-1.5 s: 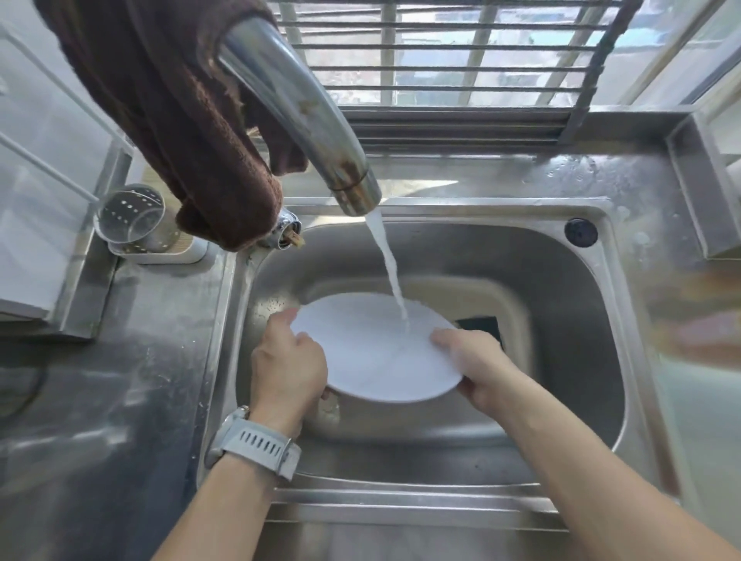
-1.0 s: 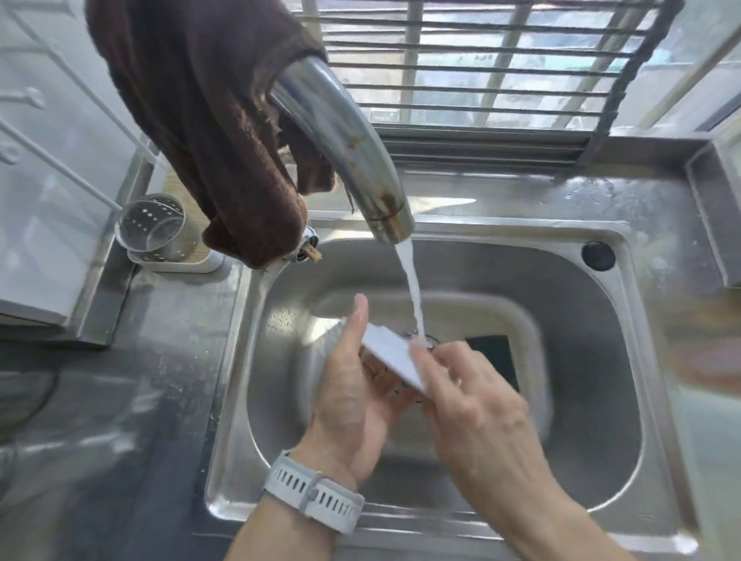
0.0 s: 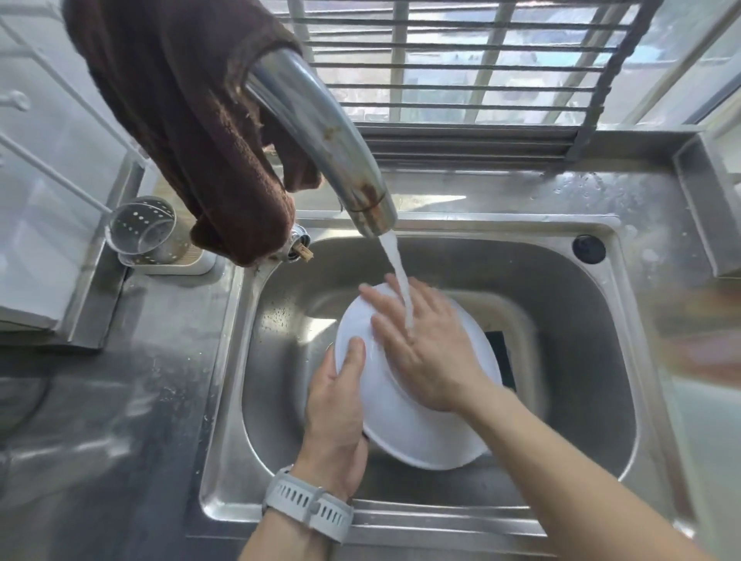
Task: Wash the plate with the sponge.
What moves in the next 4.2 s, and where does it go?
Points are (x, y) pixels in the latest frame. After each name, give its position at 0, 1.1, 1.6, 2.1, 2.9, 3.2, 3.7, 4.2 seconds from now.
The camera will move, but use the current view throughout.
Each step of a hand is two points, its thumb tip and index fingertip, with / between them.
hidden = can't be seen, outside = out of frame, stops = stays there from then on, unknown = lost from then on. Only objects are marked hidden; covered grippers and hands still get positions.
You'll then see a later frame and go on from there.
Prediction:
white plate: (411, 384) (435, 309) (423, 343) (434, 357) (410, 329) (407, 354) (415, 350) (380, 362)
left hand: (361, 336)/(377, 323) (360, 294)/(378, 303) (356, 310)/(378, 324) (340, 320)/(372, 325) (328, 321)/(328, 324) (331, 345)/(333, 326) (334, 362)/(343, 353) (298, 345)/(305, 342)
right hand: (388, 317)/(371, 290) (482, 300)/(511, 326) (433, 351)/(481, 320) (351, 327)/(347, 300) (456, 332)/(443, 343) (462, 343)/(451, 344) (493, 329)/(481, 329) (453, 363)/(446, 354)

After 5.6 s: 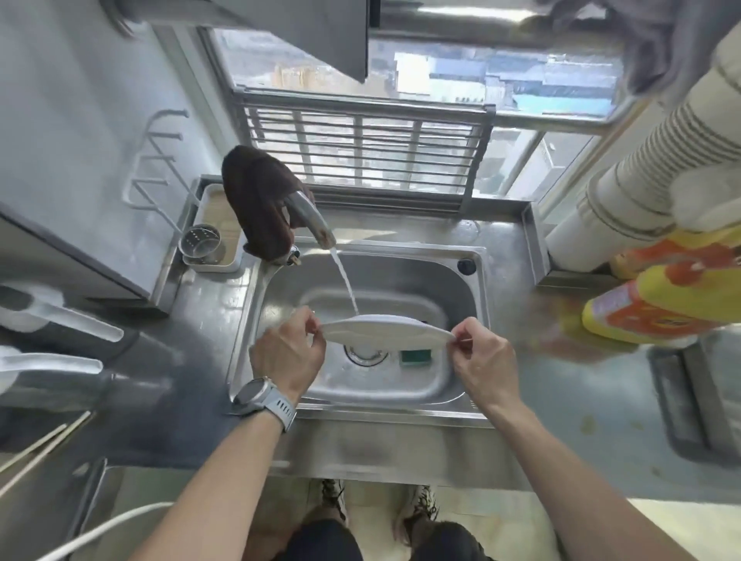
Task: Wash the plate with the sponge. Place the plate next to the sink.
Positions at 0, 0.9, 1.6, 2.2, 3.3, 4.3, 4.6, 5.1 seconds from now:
white plate: (386, 332) (363, 316) (363, 316) (362, 343) (562, 382) (558, 377) stops
yellow dish soap pump bottle: (660, 307) (660, 307) (660, 307) (660, 307) (660, 307) (690, 299) (671, 276) (544, 193)
left hand: (319, 326)/(317, 328) (269, 323)/(263, 327) (249, 316)/(243, 317) (279, 339)/(278, 345) (509, 348)/(506, 344) (713, 267)/(710, 252) (695, 233)/(676, 216) (529, 203)/(542, 186)
right hand: (453, 343)/(454, 344) (449, 334)/(453, 340) (462, 336)/(467, 334) (441, 357)/(443, 359) (639, 398)/(640, 387) outside/(737, 259) outside (602, 169)/(595, 177)

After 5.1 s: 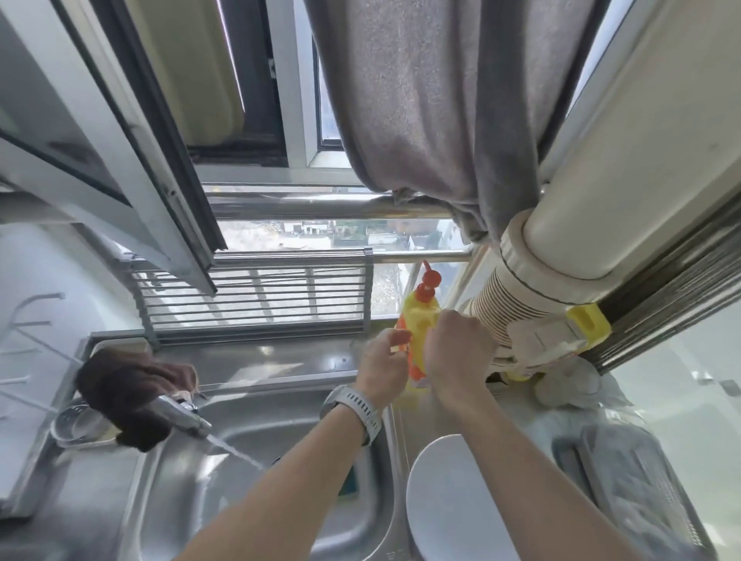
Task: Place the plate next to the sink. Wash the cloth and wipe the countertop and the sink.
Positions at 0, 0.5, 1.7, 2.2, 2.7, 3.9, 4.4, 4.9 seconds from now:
brown cloth: (127, 393) (127, 393) (127, 393) (127, 393) (127, 393) (229, 473) (241, 469) (231, 485)
green sponge: (348, 482) (348, 482) (337, 382) (354, 353) (365, 351) stops
left hand: (399, 354)/(410, 334) (399, 351)/(406, 333) (282, 494)/(286, 491) (284, 480)/(288, 477) (126, 443)/(156, 453) (178, 511)/(148, 459) (173, 494)/(161, 489) (230, 450)/(242, 466)
right hand: (445, 329)/(443, 334) (430, 320)/(444, 320) (342, 401)/(340, 375) (366, 361)/(349, 341) (193, 344)/(198, 381) (287, 444)/(294, 420) (303, 449)/(306, 441) (209, 490)/(225, 478)

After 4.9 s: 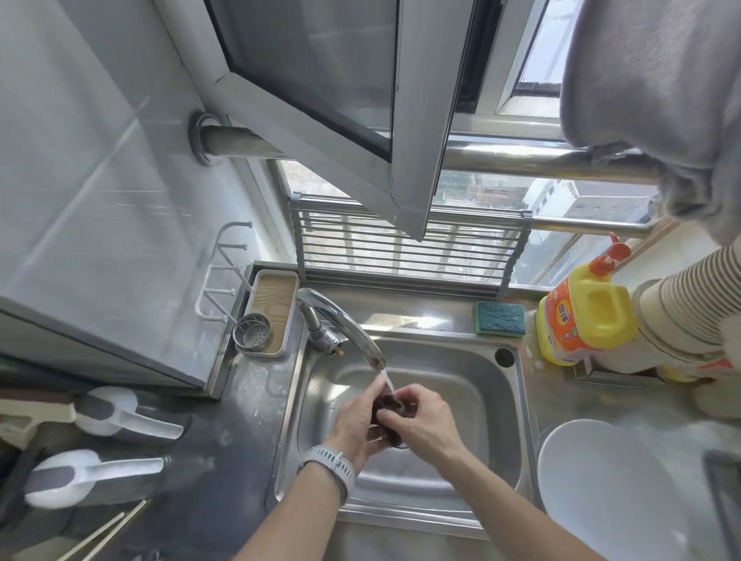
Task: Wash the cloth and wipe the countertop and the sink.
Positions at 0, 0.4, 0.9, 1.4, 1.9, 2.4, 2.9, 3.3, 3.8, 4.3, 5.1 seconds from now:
white plate: (611, 492) (611, 492) (611, 492) (611, 492) (611, 492) (611, 492) (611, 492) (611, 492) (611, 492) (635, 496) outside
brown cloth: (389, 415) (395, 411) (398, 396) (400, 405) (391, 410) (414, 428) (421, 425) (442, 431) (555, 387) (554, 378) (633, 414)
left hand: (391, 385)/(396, 402) (401, 437)/(389, 420) (394, 406)/(392, 404) (387, 385)/(391, 374) (384, 407)/(376, 409) (419, 456)/(417, 454) (432, 439)/(420, 437) (429, 430)/(422, 422) (539, 396)/(534, 365) (525, 383)/(548, 366) (658, 443)/(668, 421)
right hand: (378, 415)/(388, 409) (385, 368)/(384, 383) (394, 361)/(394, 370) (389, 398)/(363, 411) (388, 419)/(399, 410) (427, 454)/(431, 435) (426, 440)/(426, 417) (471, 426)/(470, 429) (616, 416)/(617, 403) (663, 445)/(654, 440) outside

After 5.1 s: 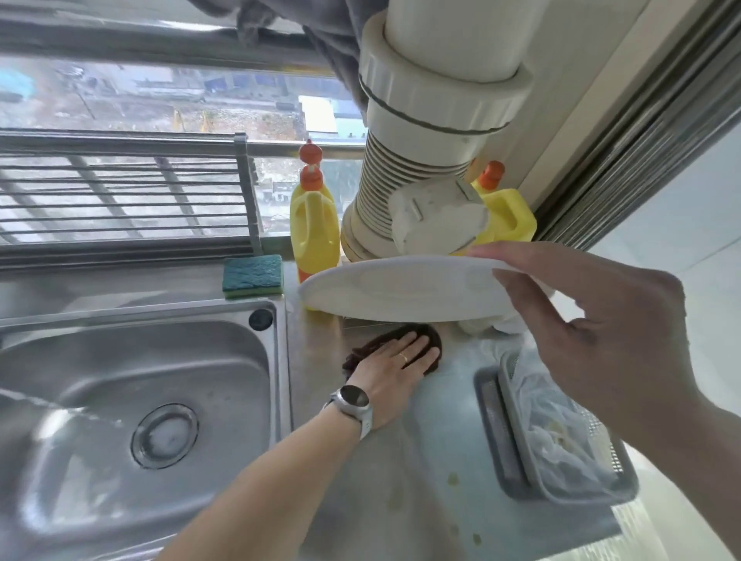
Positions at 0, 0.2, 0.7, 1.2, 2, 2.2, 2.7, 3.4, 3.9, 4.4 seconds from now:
white plate: (417, 289) (422, 287) (387, 330) (419, 353) (400, 346) (389, 349) (378, 358) (395, 387) (397, 390) (408, 394)
brown cloth: (396, 349) (420, 379) (424, 373) (444, 392) (372, 428) (390, 539) (363, 504) (354, 398) (375, 511) (321, 494)
left hand: (414, 373)/(429, 348) (437, 402)/(457, 373) (422, 393)/(434, 364) (443, 401)/(451, 380) (373, 442)/(395, 409) (390, 556)/(421, 517) (363, 522)/(392, 485) (348, 396)/(357, 377) (369, 515)/(391, 467) (294, 517)/(333, 463)
right hand: (499, 290)/(473, 270) (504, 279)/(479, 261) (462, 318)/(434, 295) (501, 335)/(472, 313) (484, 340)/(459, 313) (464, 342)/(439, 317) (451, 358)/(426, 334) (475, 401)/(447, 374) (458, 409)/(453, 400) (445, 439)/(449, 432)

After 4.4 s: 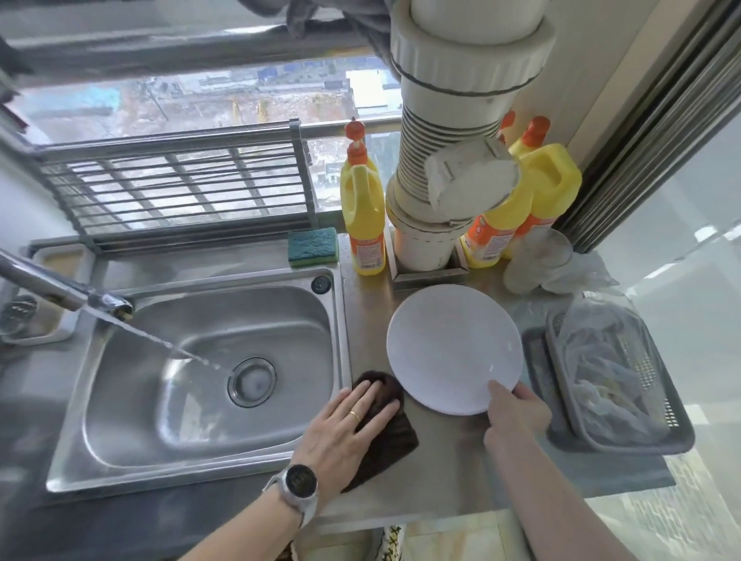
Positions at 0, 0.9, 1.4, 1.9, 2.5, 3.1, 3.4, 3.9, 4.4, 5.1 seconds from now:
white plate: (454, 349) (463, 336) stops
brown cloth: (376, 426) (353, 379) (281, 463) (68, 492) (34, 484) (14, 469) (22, 402) (15, 395) (26, 422) (107, 479)
left hand: (355, 442)/(385, 402) (345, 418)/(347, 367) (178, 448)/(207, 433) outside/(14, 463) outside outside outside outside outside (11, 392)/(12, 380)
right hand: (487, 387)/(492, 382) (336, 410)/(342, 376) (254, 480)/(285, 436) (51, 527)/(57, 471) outside/(2, 484) outside outside/(20, 386) outside outside (87, 501)/(126, 455)

